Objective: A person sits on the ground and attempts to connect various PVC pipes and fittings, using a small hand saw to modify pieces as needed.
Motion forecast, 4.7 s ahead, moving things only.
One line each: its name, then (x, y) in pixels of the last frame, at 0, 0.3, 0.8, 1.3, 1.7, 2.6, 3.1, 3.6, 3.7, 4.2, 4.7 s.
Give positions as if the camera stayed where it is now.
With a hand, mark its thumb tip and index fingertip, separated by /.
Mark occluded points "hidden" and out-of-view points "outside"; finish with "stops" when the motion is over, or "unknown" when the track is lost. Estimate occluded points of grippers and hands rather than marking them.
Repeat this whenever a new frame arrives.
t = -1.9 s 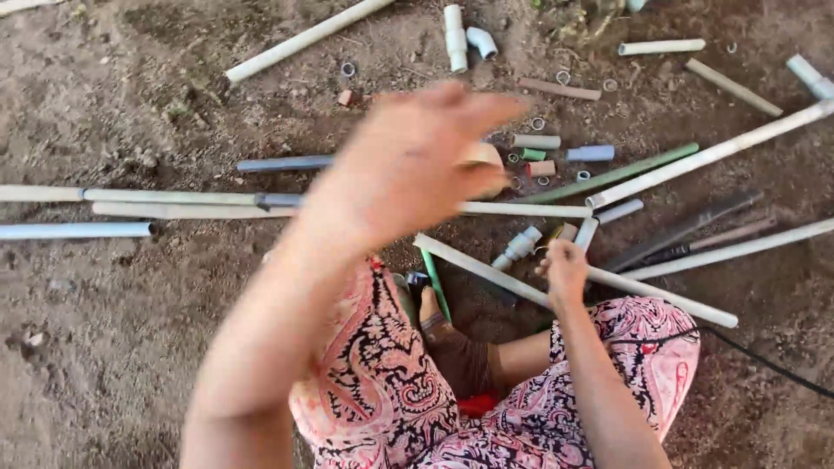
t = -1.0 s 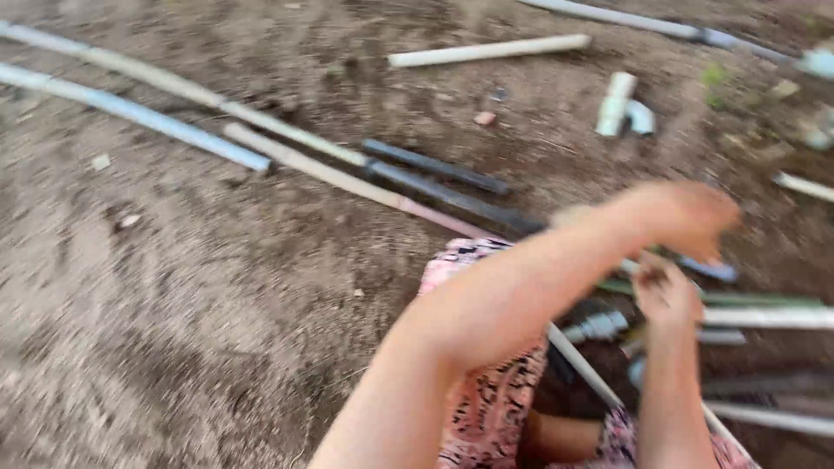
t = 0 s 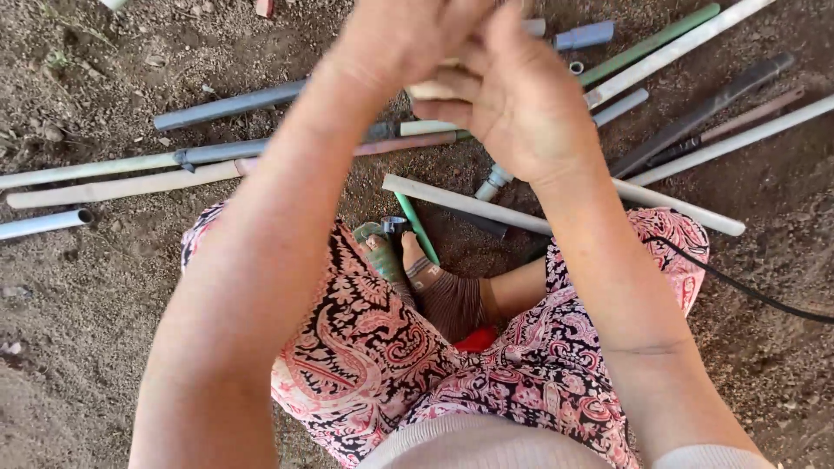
long grey and pale green joined pipe: (215, 152) (215, 152) (215, 152) (215, 152) (215, 152) (144, 130) (143, 143) (153, 159) (156, 162) (156, 170) (154, 174)
white pipe with elbow and spout: (691, 42) (691, 42) (691, 42) (691, 42) (691, 42) (691, 42) (744, 24) (752, 21) (762, 22) outside (798, 77)
left hand: (463, 58)/(447, 19) (451, 85)/(461, 29) (492, 84)/(489, 27) (488, 86)/(491, 31) (491, 89)/(491, 44) (512, 56)/(493, 34) (509, 73)/(487, 56) (523, 85)/(489, 70) (521, 84)/(484, 75) (500, 117)/(466, 106) (497, 126)/(463, 115)
right hand: (497, 31)/(460, 53) (421, 189)/(423, 193) (361, 220)/(364, 221) (530, 131)/(544, 127) (552, 109)/(556, 112) (625, 106)/(626, 110) (574, 102)/(605, 115) (583, 121)/(612, 122) (589, 120)/(603, 123) (589, 132)/(599, 108) (591, 114)/(591, 100)

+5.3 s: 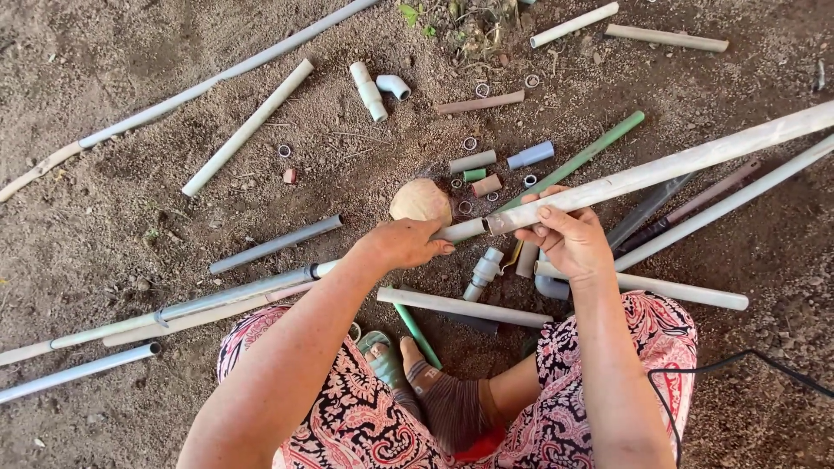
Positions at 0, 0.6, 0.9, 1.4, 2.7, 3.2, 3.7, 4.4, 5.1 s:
long grey and pale green joined pipe: (215, 300) (207, 297) (209, 303) (199, 299) (242, 271) (237, 266) (228, 261) stops
white pipe with elbow and spout: (678, 165) (663, 175) (643, 177) (627, 175) (569, 167) (583, 154) (577, 136) (538, 155) (512, 175)
left hand: (453, 243)/(445, 224) (457, 250)/(441, 240) (448, 261)/(443, 235) (382, 268)/(371, 259) (379, 256)/(368, 237) (353, 245)/(353, 229) (326, 232)/(331, 225) (350, 217)/(351, 172) (365, 197)/(369, 155)
right hand: (544, 210)/(548, 195) (534, 216)/(542, 197) (511, 224)/(519, 205) (506, 216)/(513, 200) (425, 220)/(434, 209) (459, 191)/(463, 185) (491, 162)/(491, 159) (466, 169)/(486, 176) (473, 238)/(474, 217)

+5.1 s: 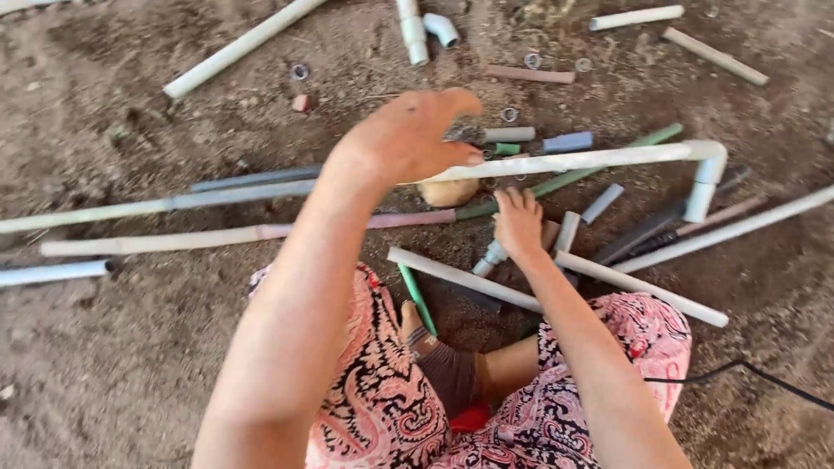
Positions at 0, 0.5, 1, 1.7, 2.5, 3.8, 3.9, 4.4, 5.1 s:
green, pink and beige joined pipe: (378, 221) (378, 221) (313, 243) (397, 205) (364, 209) (570, 197) (557, 203) (596, 211) (686, 204)
left hand: (470, 157)/(475, 110) (495, 146)/(485, 109) (503, 141)/(491, 107) (463, 189)/(469, 136) (504, 214)/(488, 193) (491, 234)/(468, 219) (510, 239)/(485, 222) (462, 259)/(445, 243) (496, 205)/(490, 185)
right hand: (492, 213)/(497, 193) (507, 223)/(512, 203) (454, 250)/(473, 231) (518, 216)/(553, 190) (588, 201)/(558, 178) (734, 193)/(701, 176) (678, 193)/(653, 177) (736, 196)/(722, 195) (639, 195)/(651, 192)

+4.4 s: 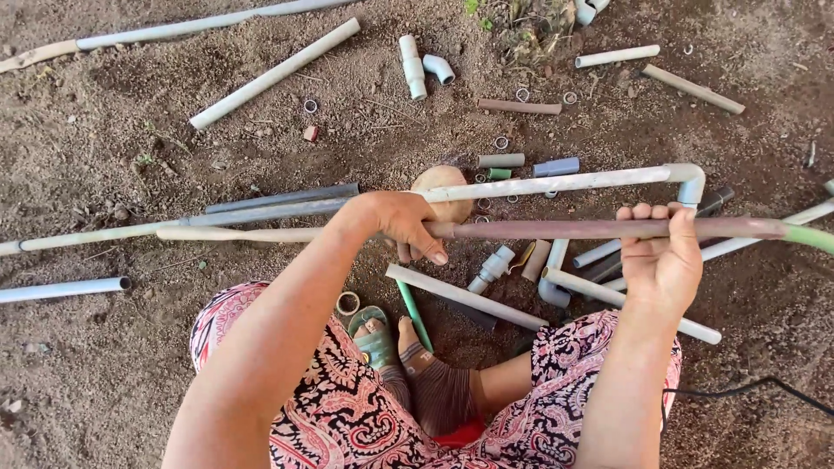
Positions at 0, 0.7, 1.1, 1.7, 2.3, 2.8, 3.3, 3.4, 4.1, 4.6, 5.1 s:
green, pink and beige joined pipe: (573, 229) (645, 219) (656, 189) (487, 185) (407, 202) (388, 208) (373, 224) (373, 228) (352, 237) (326, 192) (334, 213)
left hand: (443, 264)/(430, 252) (477, 218)/(471, 199) (485, 245)/(466, 226) (437, 217)/(427, 191) (464, 212)/(449, 200) (459, 215)/(444, 203) (475, 231)/(457, 211) (478, 236)/(462, 215) (484, 233)/(475, 206) (430, 196)/(420, 170) (423, 212)/(410, 189)
right hand: (688, 211)/(676, 210) (601, 208)/(611, 205) (568, 185)/(580, 183) (585, 188)/(573, 180) (561, 181)/(552, 177) (594, 178)/(580, 173) (635, 161)/(616, 191) (635, 156)/(616, 184) (590, 149)/(575, 177) (547, 233)/(549, 234) (515, 267)/(525, 258)

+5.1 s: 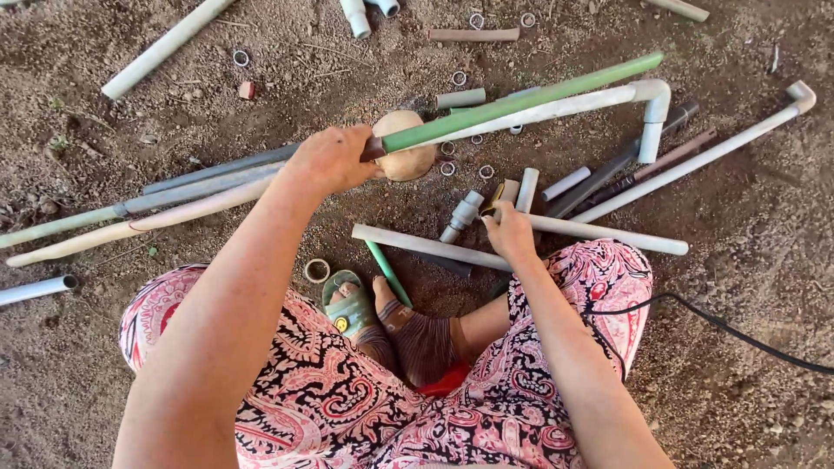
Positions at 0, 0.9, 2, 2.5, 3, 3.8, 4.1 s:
green, pink and beige joined pipe: (267, 186) (273, 228) (220, 225) stops
short brown pipe with red inside: (508, 194) (508, 191) (553, 168) (362, 160) (120, 140) (240, 132) (314, 140)
short off-white straight pipe: (434, 249) (434, 249) (434, 249) (434, 249) (441, 220) (426, 179) (426, 179)
left hand: (380, 170)/(363, 145) (387, 217)/(377, 196) (401, 197)/(394, 178) (446, 152)/(430, 167) (384, 161)/(366, 142) (378, 167)/(379, 143) (389, 173)/(378, 152)
right hand: (489, 216)/(499, 204) (488, 215)/(501, 192) (552, 186)/(558, 178) (440, 216)/(437, 197) (461, 219)/(454, 211) (397, 292)/(403, 287) (396, 290)/(391, 274)

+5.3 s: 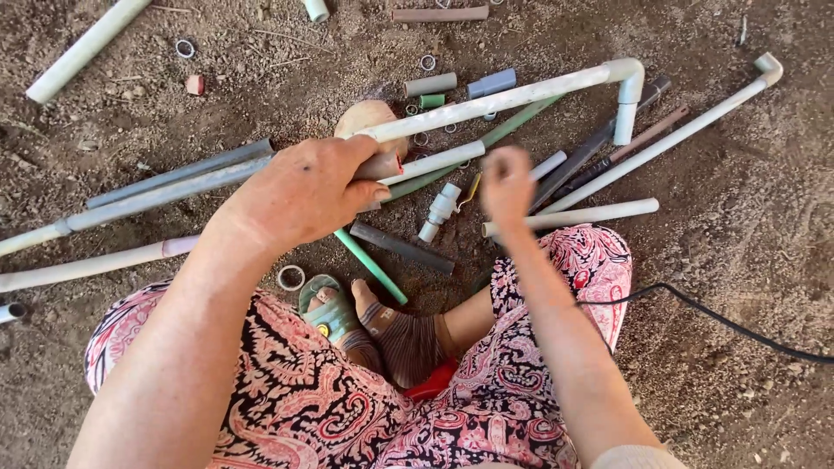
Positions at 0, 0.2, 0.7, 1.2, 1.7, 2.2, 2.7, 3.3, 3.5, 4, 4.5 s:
short brown pipe with red inside: (378, 165) (376, 169) (380, 159) (378, 115) (323, 35) (325, 71) (332, 79) (367, 139) (380, 134) stops
small hand saw with black handle: (612, 156) (610, 155) (617, 166) (611, 167) (498, 192) (382, 134) (384, 160) (434, 196) (445, 204) (429, 213) (427, 214)
left hand: (377, 186)/(369, 164) (380, 187)/(372, 163) (378, 184)/(372, 160) (391, 144)/(386, 120) (335, 78)/(321, 33) (332, 104)/(322, 67) (336, 108)/(328, 78) (357, 145)/(352, 134) (372, 145)/(367, 139) (369, 149)/(368, 150) (374, 148)/(376, 151)
right hand: (486, 166)/(487, 164) (582, 165)/(587, 159) (589, 184)/(592, 188) (594, 168)/(613, 176) (488, 200)/(492, 182) (384, 136)/(398, 126) (395, 169)/(401, 169) (442, 214)/(446, 197) (457, 221)/(454, 202) (446, 230)/(441, 214) (444, 233)/(442, 217)

